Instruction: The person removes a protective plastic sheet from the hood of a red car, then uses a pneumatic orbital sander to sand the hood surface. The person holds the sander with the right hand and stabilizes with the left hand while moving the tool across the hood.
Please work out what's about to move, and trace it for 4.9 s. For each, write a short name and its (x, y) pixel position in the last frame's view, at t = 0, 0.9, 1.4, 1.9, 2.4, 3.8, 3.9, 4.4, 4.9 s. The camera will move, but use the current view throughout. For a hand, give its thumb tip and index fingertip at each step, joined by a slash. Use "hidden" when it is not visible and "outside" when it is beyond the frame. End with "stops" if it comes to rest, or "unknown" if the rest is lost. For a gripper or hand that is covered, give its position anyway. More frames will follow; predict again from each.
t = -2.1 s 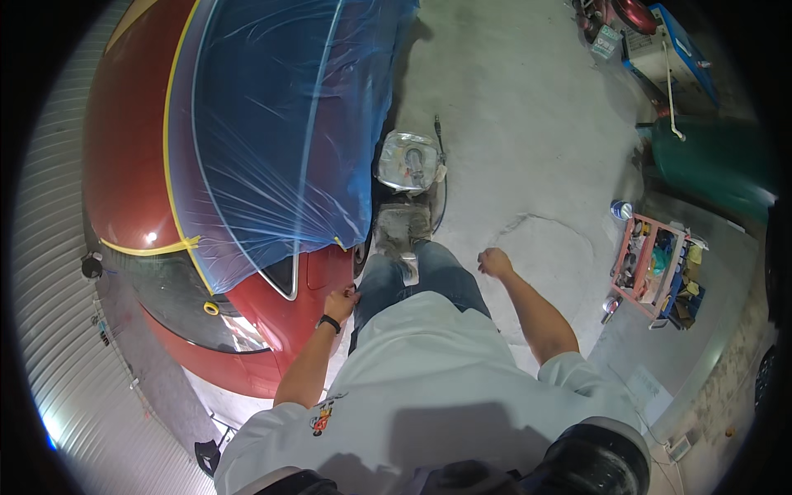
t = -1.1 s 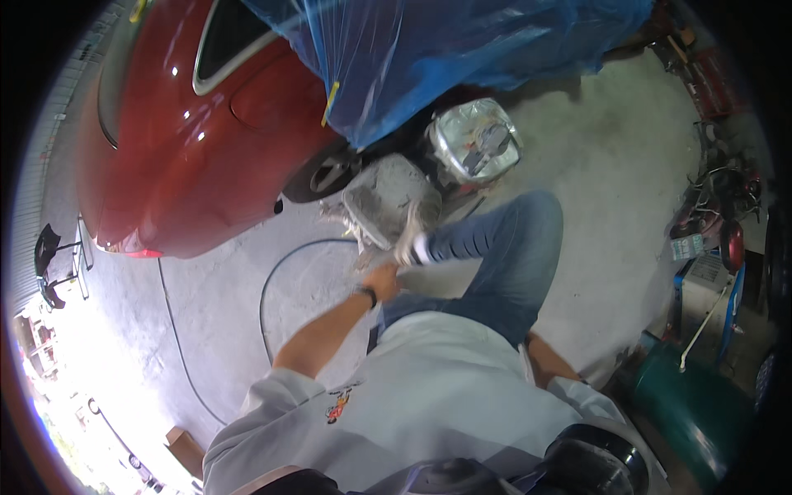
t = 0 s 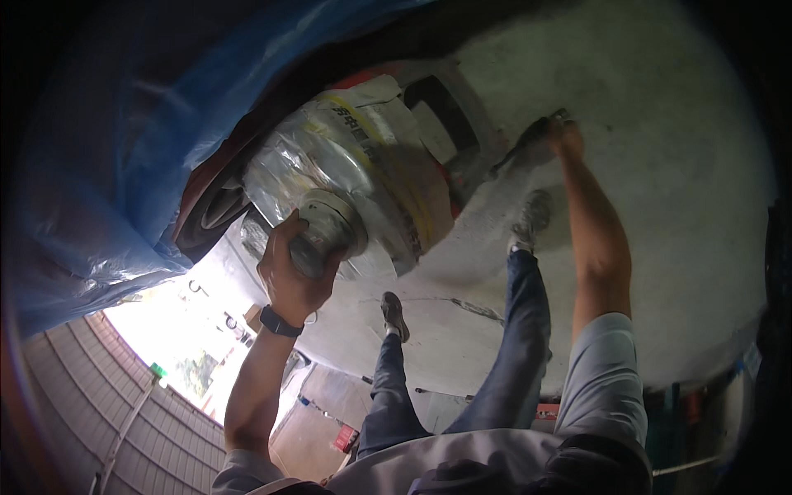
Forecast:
pneumatic orbital sander: (319, 233) (355, 226) (263, 452) (293, 458) (297, 483) outside outside outside outside
blue air hose: (497, 170) (336, 491) (325, 466) (284, 455) (286, 465) outside outside outside (344, 457)
left hand: (334, 251)/(303, 220) (360, 254)/(323, 226) (262, 467)/(254, 446) (299, 469)/(288, 462) (302, 492)/(290, 487) outside outside outside (410, 457)/(399, 433)
right hand: (552, 118)/(565, 123) (513, 482)/(536, 462) outside/(311, 488) outside/(315, 484) outside outside outside outside outside

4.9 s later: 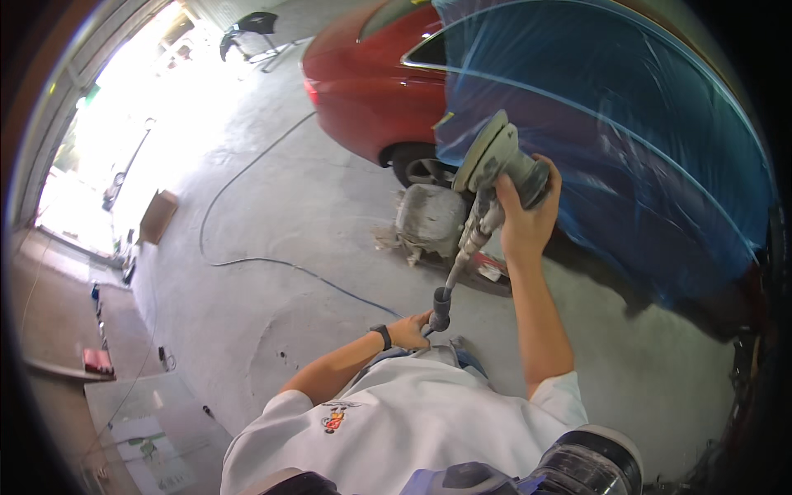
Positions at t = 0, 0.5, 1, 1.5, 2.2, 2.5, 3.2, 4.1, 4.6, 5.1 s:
pneumatic orbital sander: (501, 167) (640, 189) (739, 125) hidden hidden hidden (688, 36) outside outside outside
blue air hose: (365, 301) (387, 312) (372, 332) (286, 442) (618, 429) (593, 405) (615, 187) (561, 41) (545, 22) (541, 2)
left hand: (431, 343)/(439, 318) (295, 345)/(292, 342) unknown
right hand: (495, 179)/(531, 156) (646, 177)/(661, 191) unknown

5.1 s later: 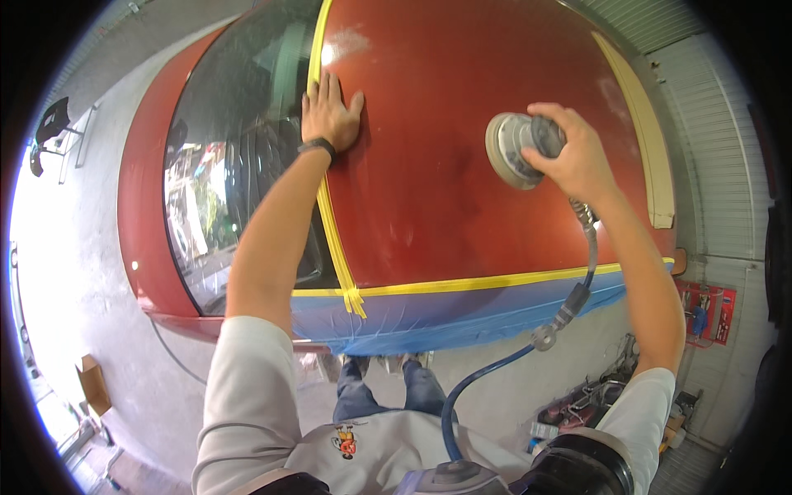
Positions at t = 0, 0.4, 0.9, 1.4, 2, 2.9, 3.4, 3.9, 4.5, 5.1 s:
pneumatic orbital sander: (523, 147) (500, 122) (429, 71) (381, 70) (367, 44) (370, 106) (387, 47) (392, 51) (377, 68) (378, 68)
blue air hose: (468, 381) (488, 330) (467, 247) (435, 178) (425, 183) (406, 194) (427, 202) (424, 209) (406, 198) (406, 215)
left hand: (360, 93)/(329, 71) (333, 76)/(315, 59) (323, 79)/(314, 66) (301, 82)/(293, 64) stops
right hand: (527, 147)/(531, 109) (503, 123)/(499, 89) (436, 74)/(420, 47) (390, 74)/(367, 53) (369, 44)/(354, 28) (389, 118)/(360, 100) (386, 46)/(375, 27) (391, 51)/(381, 32) (379, 70)/(365, 51) (382, 70)/(368, 49)

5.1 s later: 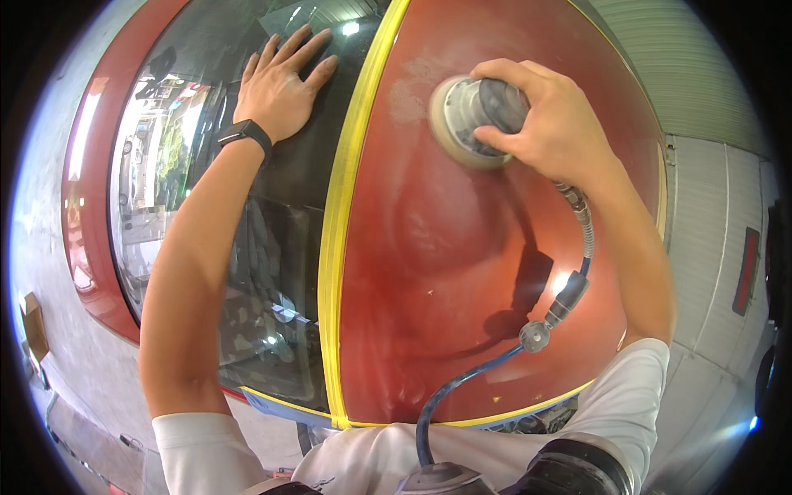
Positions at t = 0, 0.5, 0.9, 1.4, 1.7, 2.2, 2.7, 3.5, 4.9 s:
pneumatic orbital sander: (480, 119) (450, 76) (410, 154) (409, 189) (443, 63) (414, 137) (401, 209) (428, 82) (433, 89)
blue air hose: (452, 386) (451, 361) (447, 386) (455, 389) (459, 358) (456, 365) (458, 375) (456, 347) (456, 348)
right hand: (485, 127)/(480, 78) (450, 78)/(436, 38) (431, 167)/(399, 127) (437, 218)/(398, 180) (444, 70)/(421, 33) (436, 137)/(400, 99) (439, 226)/(393, 195) (441, 79)/(405, 39) (446, 88)/(412, 47)

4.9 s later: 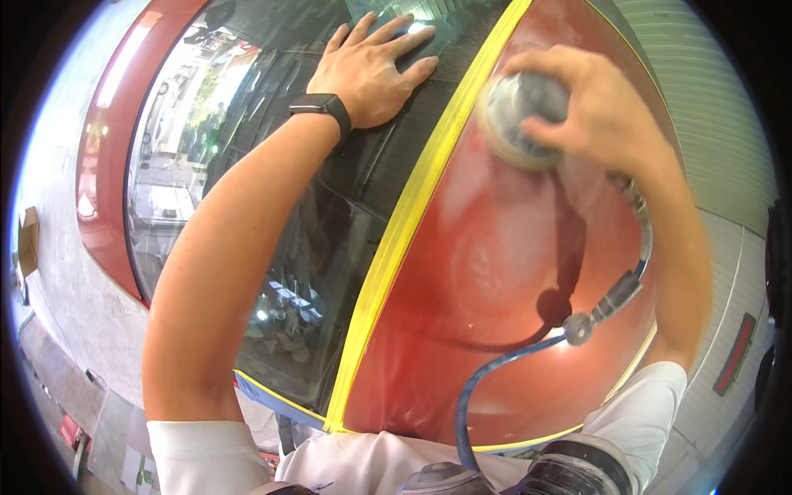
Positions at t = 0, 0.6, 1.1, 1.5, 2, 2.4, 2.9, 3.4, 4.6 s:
pneumatic orbital sander: (525, 116) (542, 75) (478, 194) (544, 74) (508, 150) (534, 96) (510, 125) (514, 119) (559, 51)
blue air hose: (484, 370) (484, 361) (480, 398) (484, 356) (474, 398) (483, 371) (470, 393) (471, 394) (474, 353)
right hand: (537, 120)/(517, 70) (550, 74)/(538, 35) (500, 220)/(475, 173) (553, 73)/(542, 35) (524, 164)/(505, 108) (538, 101)/(528, 52) (522, 133)/(505, 77) (530, 116)/(514, 63) (558, 46)/(562, 16)

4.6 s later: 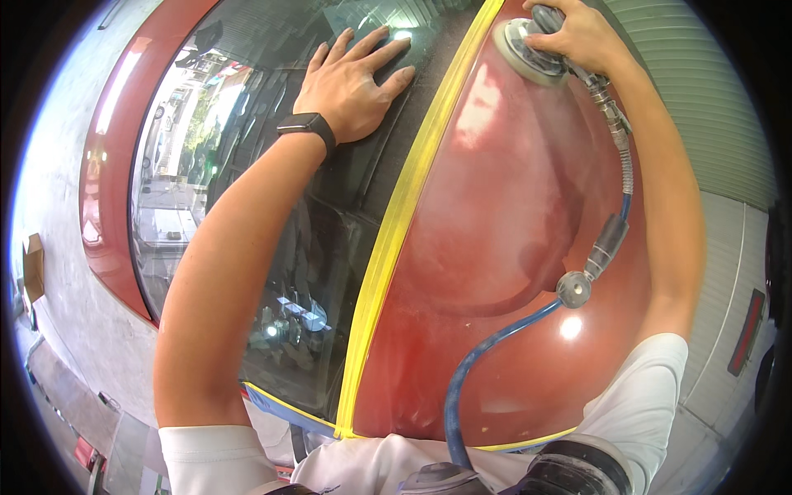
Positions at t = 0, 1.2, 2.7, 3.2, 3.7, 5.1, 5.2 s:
pneumatic orbital sander: (535, 45) (481, 166) (498, 232) (497, 209) (495, 159) (526, 71) (522, 80)
blue air hose: (476, 353) (469, 405) (452, 458) (452, 449) (466, 428) (472, 391) (473, 391)
right hand: (533, 40)/(534, 9) (447, 168)/(435, 152) (502, 247)/(488, 196) (508, 230)/(493, 173) (505, 163)/(485, 109) (529, 73)/(523, 35) (521, 85)/(510, 40)

